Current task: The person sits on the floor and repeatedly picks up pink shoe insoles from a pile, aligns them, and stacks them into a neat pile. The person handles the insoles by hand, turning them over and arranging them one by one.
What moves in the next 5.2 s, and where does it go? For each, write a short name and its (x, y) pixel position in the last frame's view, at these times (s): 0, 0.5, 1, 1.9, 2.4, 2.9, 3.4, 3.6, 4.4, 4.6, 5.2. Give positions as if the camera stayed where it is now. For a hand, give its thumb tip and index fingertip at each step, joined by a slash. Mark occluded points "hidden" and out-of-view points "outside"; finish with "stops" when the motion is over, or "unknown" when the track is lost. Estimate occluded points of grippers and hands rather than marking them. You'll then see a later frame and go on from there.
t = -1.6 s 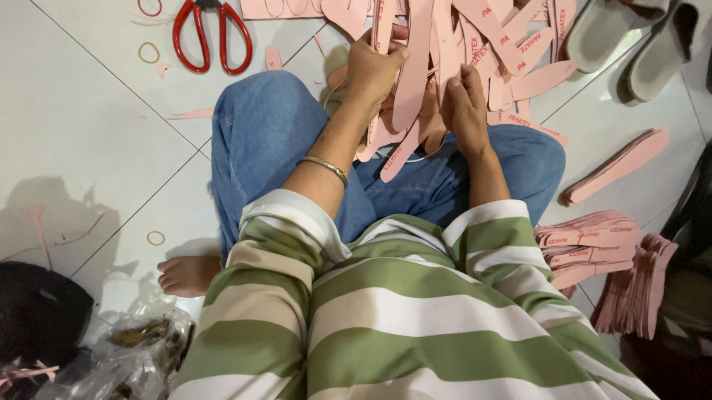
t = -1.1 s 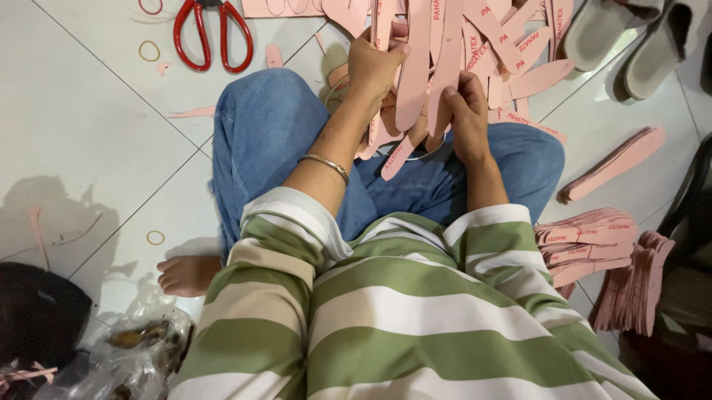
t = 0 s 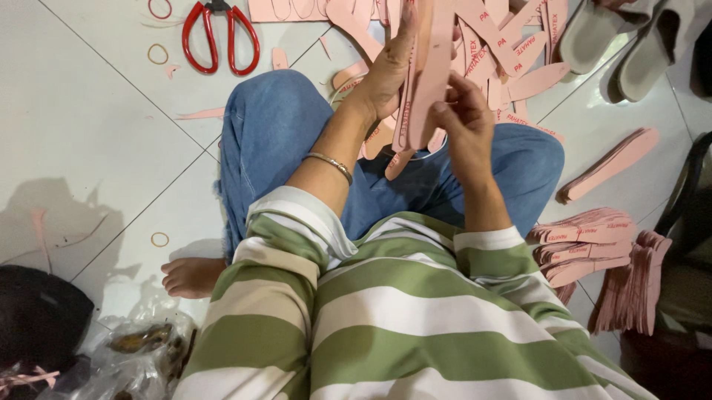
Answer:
bundle of pink printed insoles: (414, 67) (428, 57) (414, 56) (391, 79) (352, 75) (324, 68) (319, 64) (320, 63) (320, 50) (330, 50) (388, 78)
thin stack of plain pink insoles: (610, 164) (610, 164) (610, 164) (610, 164) (588, 169) (576, 168) (580, 164) (578, 161) (592, 148) (596, 148) (601, 148)
left hand: (401, 17)/(450, 32) (458, 57)/(457, 68) (443, 29)/(438, 51) (413, 67)/(420, 63) (360, 43)/(372, 48) (331, 45)/(340, 45) (325, 40)/(334, 41) (327, 36)/(336, 39) (328, 19)/(338, 25) (334, 18)/(346, 25) (406, 77)/(408, 70)
right hand: (441, 104)/(448, 74) (465, 65)/(460, 66) (450, 78)/(474, 42) (393, 101)/(400, 73) (569, 164)/(597, 186) (538, 179)/(561, 191) (554, 173)/(570, 179) (548, 180)/(571, 182) (567, 168)/(585, 167) (577, 165)/(601, 163) (392, 111)/(410, 70)

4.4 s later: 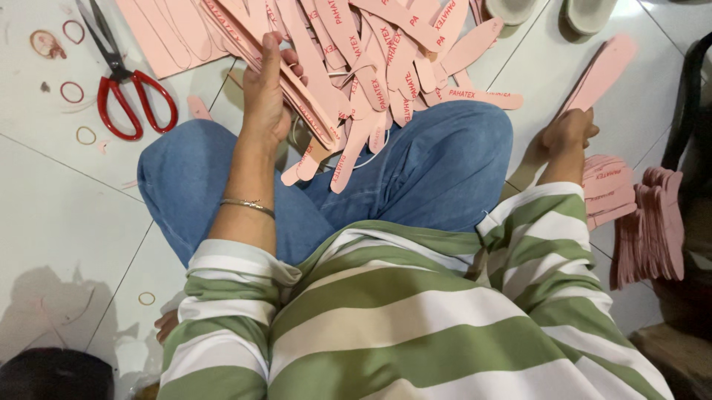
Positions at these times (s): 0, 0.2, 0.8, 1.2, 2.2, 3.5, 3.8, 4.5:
bundle of pink printed insoles: (274, 69) (282, 66) (344, 77) (345, 73) (371, 74) (389, 88) (353, 104) (216, 266)
left hand: (269, 37)/(285, 38) (276, 34)/(293, 35) (366, 69)/(369, 60) (351, 53)/(351, 43) (390, 50)/(381, 67) (430, 103)/(422, 94) (381, 112)/(375, 87) unknown
right hand: (572, 110)/(593, 103) (582, 105)/(609, 95) (362, 107)/(370, 60) (380, 87)/(383, 43) (392, 79)/(376, 60) (438, 66)/(436, 14) (430, 80)/(432, 60) (307, 192)/(301, 183)

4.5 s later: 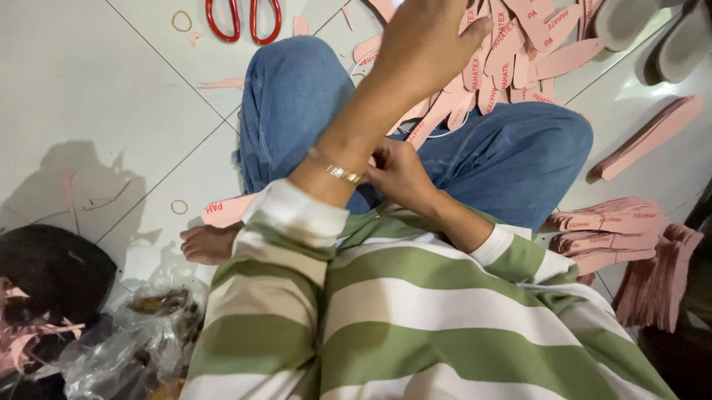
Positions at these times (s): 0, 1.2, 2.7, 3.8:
small bunch of pink insoles: hidden (533, 33) (479, 56) (462, 41)
right hand: (354, 162)/(350, 152) outside/(558, 9) (471, 82)/(503, 43) (513, 86)/(490, 56)

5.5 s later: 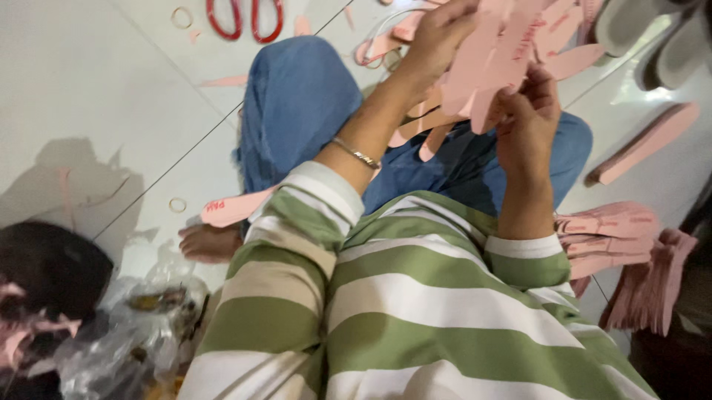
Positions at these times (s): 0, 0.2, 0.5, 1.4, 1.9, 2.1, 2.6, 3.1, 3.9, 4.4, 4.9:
bundle of pink printed insoles: (247, 203) (247, 203) (247, 203) (434, 50) (463, 60) (459, 61) (460, 58) (465, 59) (460, 61) (473, 61) (470, 67)
small bunch of pink insoles: (489, 50) (512, 44) hidden hidden hidden hidden hidden hidden hidden hidden hidden
right hand: (510, 88)/(522, 63) (533, 76)/(542, 51) (498, 67)/(515, 34) (449, 143)/(450, 129) (459, 117)/(491, 97) (492, 104)/(511, 94) (469, 127)/(480, 90) (472, 130)/(512, 87) (482, 125)/(501, 84) (468, 122)/(491, 68) (473, 115)/(489, 70)

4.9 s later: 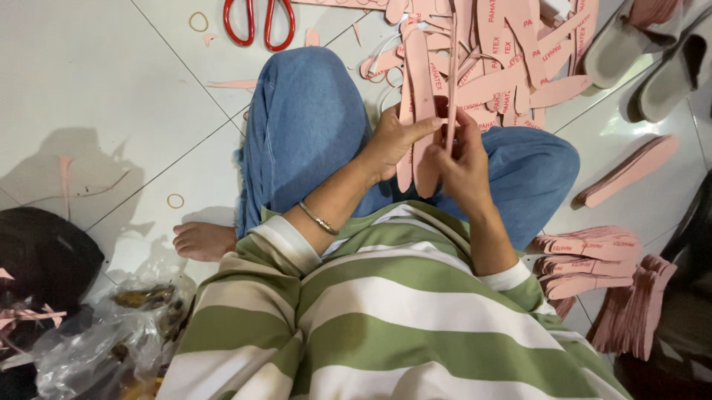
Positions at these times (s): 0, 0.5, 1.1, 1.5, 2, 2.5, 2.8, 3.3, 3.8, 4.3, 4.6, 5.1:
bundle of pink printed insoles: (425, 109) (433, 108) (499, 109) (511, 108) (457, 104) (398, 99) (394, 97) (391, 97) (402, 96) (433, 104) (420, 86) (410, 71)
single pink insole: (558, 91) (558, 91) (558, 91) (558, 91) (558, 91) (558, 91) (558, 91) (558, 91) (636, 55) (476, 107) (490, 93) (455, 66)
left hand: (432, 120)/(445, 105) (423, 124)/(434, 114) (415, 99)/(447, 95) (428, 115)/(441, 100) (439, 123)/(450, 109) (426, 107)/(439, 108) (426, 108)/(430, 114) (409, 88)/(409, 106) (402, 79)/(423, 95) (429, 90)/(468, 108) (424, 80)/(459, 83) (414, 70)/(446, 75)
right hand: (438, 147)/(453, 108) (419, 148)/(458, 114) (491, 134)/(472, 112) (478, 140)/(477, 110) (422, 150)/(442, 115) (403, 169)/(421, 136) (401, 166)/(417, 128) (563, 79)/(567, 77) (695, 55)/outside (515, 94)/(555, 34) (543, 95)/(568, 68) (479, 129)/(472, 149)

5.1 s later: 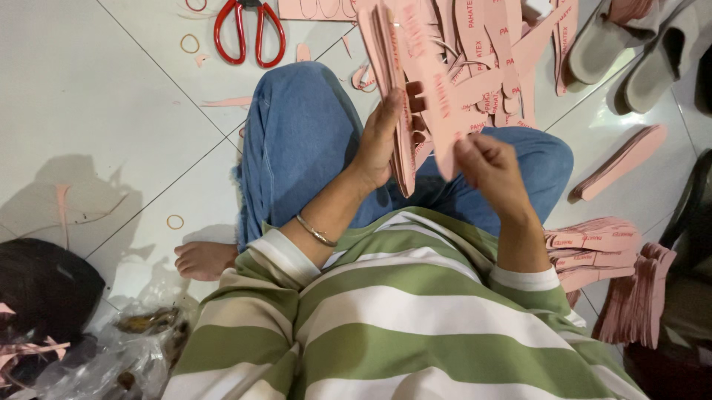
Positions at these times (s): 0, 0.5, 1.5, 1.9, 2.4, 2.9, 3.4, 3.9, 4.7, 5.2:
bundle of pink printed insoles: (392, 94) (434, 126) (458, 148) (405, 121) (344, 63) (351, 67) (345, 55) (343, 54) (344, 51) (338, 29)
loose handful of pink insoles: hidden hidden (454, 88) (454, 88) (459, 68) (458, 66) (484, 61) (500, 45) (472, 36) (467, 31)
left hand: (395, 94)/(426, 94) (449, 142)/(456, 138) (442, 193)/(434, 162) (431, 130)/(414, 115) (361, 33)/(357, 35) (366, 44)/(361, 41) (367, 40)/(361, 36) (362, 35)/(357, 30) (364, 35)/(359, 32) (363, 14)/outside
right hand: (461, 142)/(456, 160) (450, 176)/(480, 104) (457, 119)/(455, 118) (492, 87)/(474, 64) (419, 94)/(427, 79) (431, 122)/(400, 90) (436, 100)/(426, 88) (553, 9)/outside (436, 81)/(434, 41) (405, 93)/(393, 83)

